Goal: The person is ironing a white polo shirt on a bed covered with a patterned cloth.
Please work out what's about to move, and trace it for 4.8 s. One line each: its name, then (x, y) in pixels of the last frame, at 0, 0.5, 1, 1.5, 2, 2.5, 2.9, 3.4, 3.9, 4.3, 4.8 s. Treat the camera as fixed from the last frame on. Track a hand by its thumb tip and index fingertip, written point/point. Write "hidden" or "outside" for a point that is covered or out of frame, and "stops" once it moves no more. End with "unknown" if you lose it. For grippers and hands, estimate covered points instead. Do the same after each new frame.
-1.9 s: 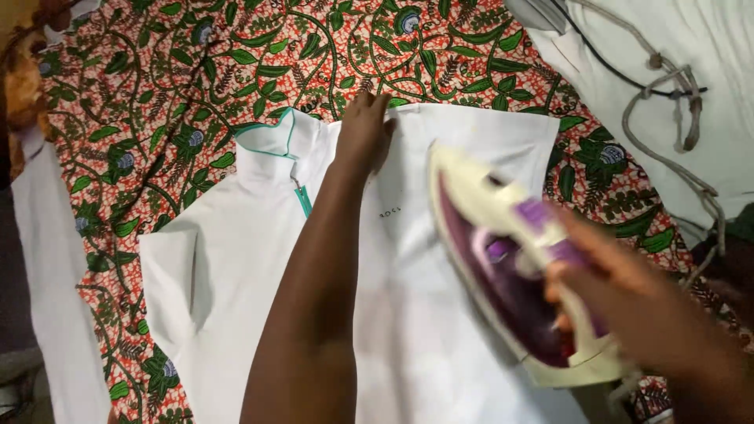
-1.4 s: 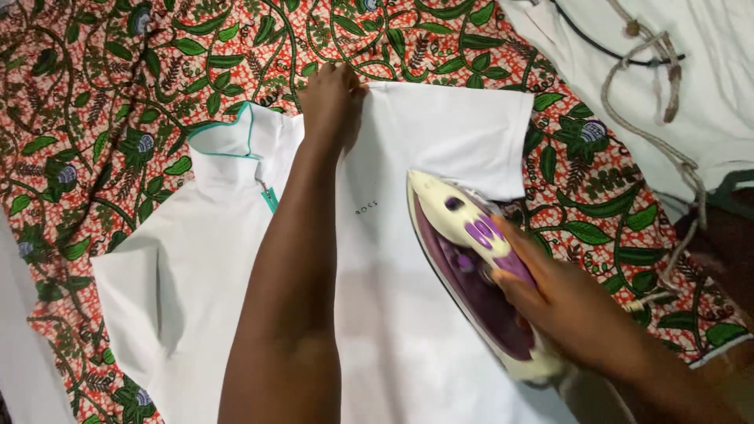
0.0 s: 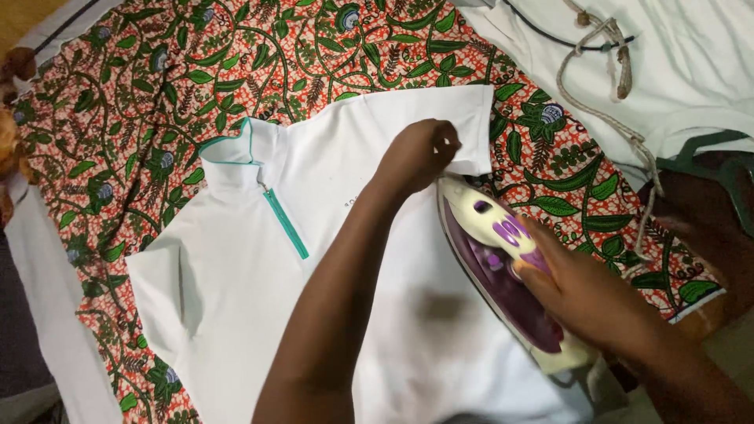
cream and purple steam iron: (509, 269) (510, 281) (493, 334) (363, 376) (292, 295) (252, 299) (228, 288) (229, 292) (199, 315) (185, 335) (174, 301)
white polo shirt with teal zipper: (342, 277) (348, 306) (348, 306) (390, 277) (383, 280) (378, 287) (382, 280) (397, 265) (393, 261) (389, 268) (366, 289)
left hand: (455, 155)/(456, 154) (419, 316)/(401, 276) (324, 351)/(283, 330) (172, 329)/(155, 333) (125, 349)/(135, 329) (115, 394)/(111, 410) (115, 392)/(79, 412) (178, 247)/(163, 247) (145, 253)/(148, 257) (140, 356)/(131, 361) (130, 400)/(75, 404)
right hand: (515, 270)/(523, 218) (501, 268)/(492, 225) (492, 330)/(477, 286) (352, 373)/(351, 322) (270, 280)/(277, 257) (225, 284)/(234, 265) (200, 275)/(209, 253) (203, 280)/(210, 244) (163, 308)/(177, 289) (148, 330)/(159, 311) (168, 305)/(162, 284)

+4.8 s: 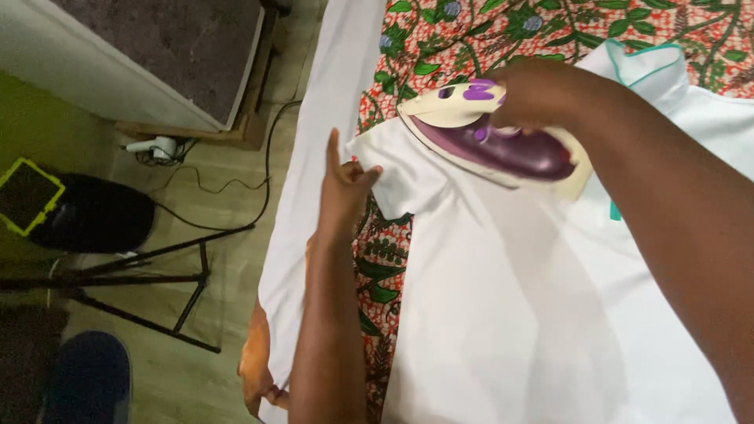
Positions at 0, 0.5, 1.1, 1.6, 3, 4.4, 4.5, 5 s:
cream and purple steam iron: (495, 132) (474, 124) (438, 122) (424, 116) (429, 142) (388, 135) (386, 131) (405, 119)
white polo shirt with teal zipper: (577, 265) (569, 252) (553, 244) (554, 246) (544, 243) (555, 249) stops
left hand: (381, 172)/(333, 136) (390, 184)/(328, 152) (376, 206)/(333, 170) (378, 211)/(331, 172) (352, 203)/(319, 185) (380, 218)/(383, 208) stops
right hand: (498, 131)/(494, 108) (477, 128)/(470, 84) (441, 126)/(435, 88) (421, 115)/(417, 78) (451, 153)/(433, 128) (389, 139)/(387, 109) (388, 134)/(385, 101) (405, 119)/(406, 88)

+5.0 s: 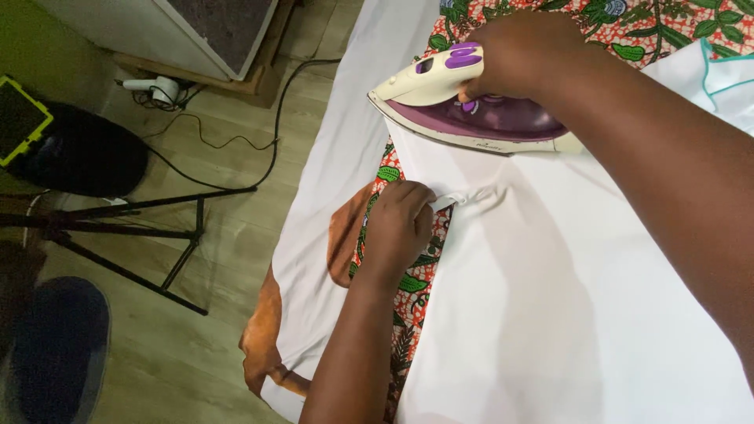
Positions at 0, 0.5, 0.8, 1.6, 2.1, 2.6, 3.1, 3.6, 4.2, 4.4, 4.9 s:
cream and purple steam iron: (471, 101) (504, 114) (478, 114) (561, 133) (586, 152) (607, 173) (554, 136) (570, 197) (587, 211) (589, 219) (563, 141)
white polo shirt with teal zipper: (613, 271) (617, 271) (617, 276) (636, 270) (636, 270) (655, 283) (655, 282) (644, 281) (641, 281) (646, 287) (656, 284)
left hand: (426, 207)/(431, 198) (425, 206)/(431, 198) (431, 197)/(436, 181) (470, 142)/(445, 102) (472, 114)/(455, 74) (471, 93)/(451, 95) (466, 87)/(443, 98) (463, 87)/(444, 95) (461, 86)/(441, 97) (463, 87)/(442, 96) (452, 88)/(438, 96)
right hand: (472, 101)/(479, 66) (500, 119)/(517, 87) (472, 118)/(493, 85) (549, 115)/(586, 108) (585, 91)/(580, 100) (650, 145)/(621, 123) (582, 99)/(561, 87) (593, 171)/(577, 153) (609, 184)/(589, 167) (604, 195)/(593, 177) (587, 106)/(571, 101)

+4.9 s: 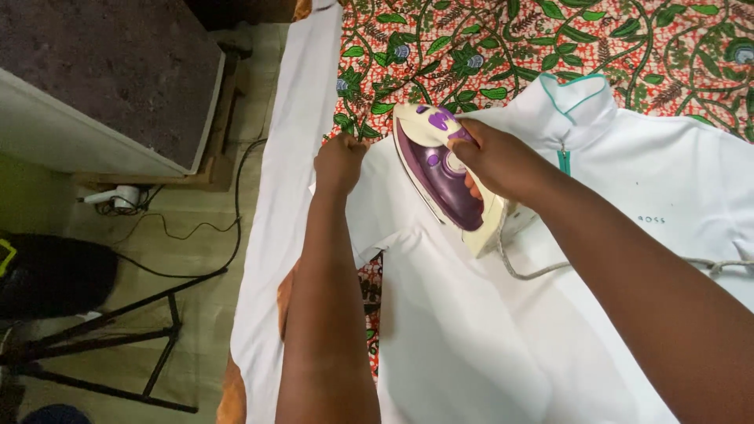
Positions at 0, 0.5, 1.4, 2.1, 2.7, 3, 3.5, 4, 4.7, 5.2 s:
cream and purple steam iron: (450, 174) (480, 218) (514, 209) (512, 237) (471, 235) (457, 244) (458, 240) (422, 308) (531, 261) (515, 179)
white polo shirt with teal zipper: (560, 277) (567, 279) (564, 289) (535, 279) (527, 283) (528, 288) (535, 290) (550, 306) (557, 290) (557, 290)
left hand: (366, 144)/(357, 152) (388, 139)/(381, 128) (388, 175)/(365, 155) (331, 148)/(323, 155) (336, 163)/(311, 143) (353, 223)/(313, 174) (344, 228)/(323, 194) (336, 225)/(327, 202) (470, 250)/(445, 208) (478, 252)/(449, 206)
right hand: (454, 145)/(448, 141) (485, 190)/(482, 169) (519, 188)/(518, 162) (549, 240)/(512, 208) (492, 244)/(464, 215) (498, 237)/(449, 218) (494, 242)/(459, 224) (454, 317)/(431, 295) (545, 244)/(542, 218) (526, 157)/(539, 144)

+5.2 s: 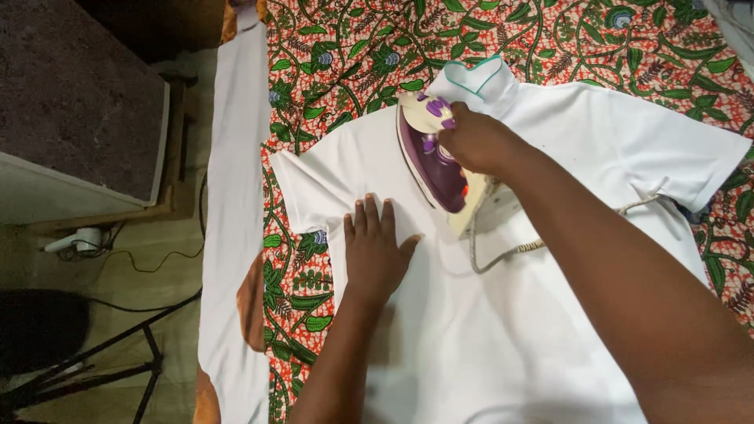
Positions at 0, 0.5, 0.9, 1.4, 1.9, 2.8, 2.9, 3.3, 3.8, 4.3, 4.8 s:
cream and purple steam iron: (442, 159) (473, 188) (473, 163) (601, 157) (655, 28) (643, 53) stops
white polo shirt with teal zipper: (501, 253) (501, 253) (501, 253) (501, 253) (501, 253) (494, 235) stops
left hand: (418, 232)/(384, 195) (404, 143)/(402, 121) (403, 146)/(390, 119) (416, 149)/(402, 121) (466, 147)/(456, 119) (437, 105)/(428, 104) (428, 110)/(426, 97) (418, 120)/(427, 97) (413, 118)/(417, 98) (460, 112)/(456, 82) (473, 97)/(473, 96)
right hand: (442, 137)/(455, 123) (470, 176)/(486, 157) (462, 154)/(482, 138) (584, 157)/(578, 131) (600, 92)/(579, 63) (482, 92)/(500, 97) (496, 93)/(512, 95) (527, 101)/(521, 89) (533, 114)/(530, 95) (534, 95)/(525, 89) (535, 92)/(529, 98)

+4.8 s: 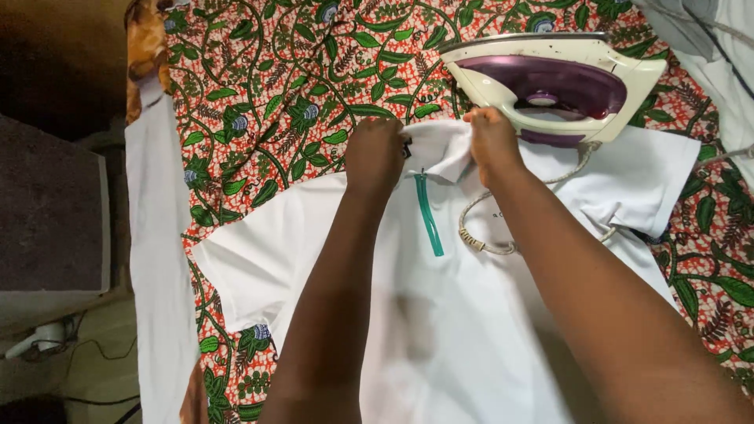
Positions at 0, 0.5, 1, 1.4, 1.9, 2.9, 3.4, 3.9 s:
white polo shirt with teal zipper: (450, 277) (453, 279) (454, 282) (454, 282) (453, 283) (460, 284) stops
left hand: (399, 138)/(399, 135) (394, 139)/(389, 129) (374, 160)/(383, 158) (386, 154)/(380, 145) (380, 137)/(367, 138) (388, 176)/(396, 162) (374, 135)/(384, 109) (298, 206)/(290, 202)
right hand: (469, 113)/(466, 119) (458, 149)/(447, 148) (408, 190)/(402, 174) (413, 185)/(415, 186) (426, 192)/(409, 180) (425, 185)/(428, 171) (423, 170)/(427, 165) (459, 136)/(452, 129)

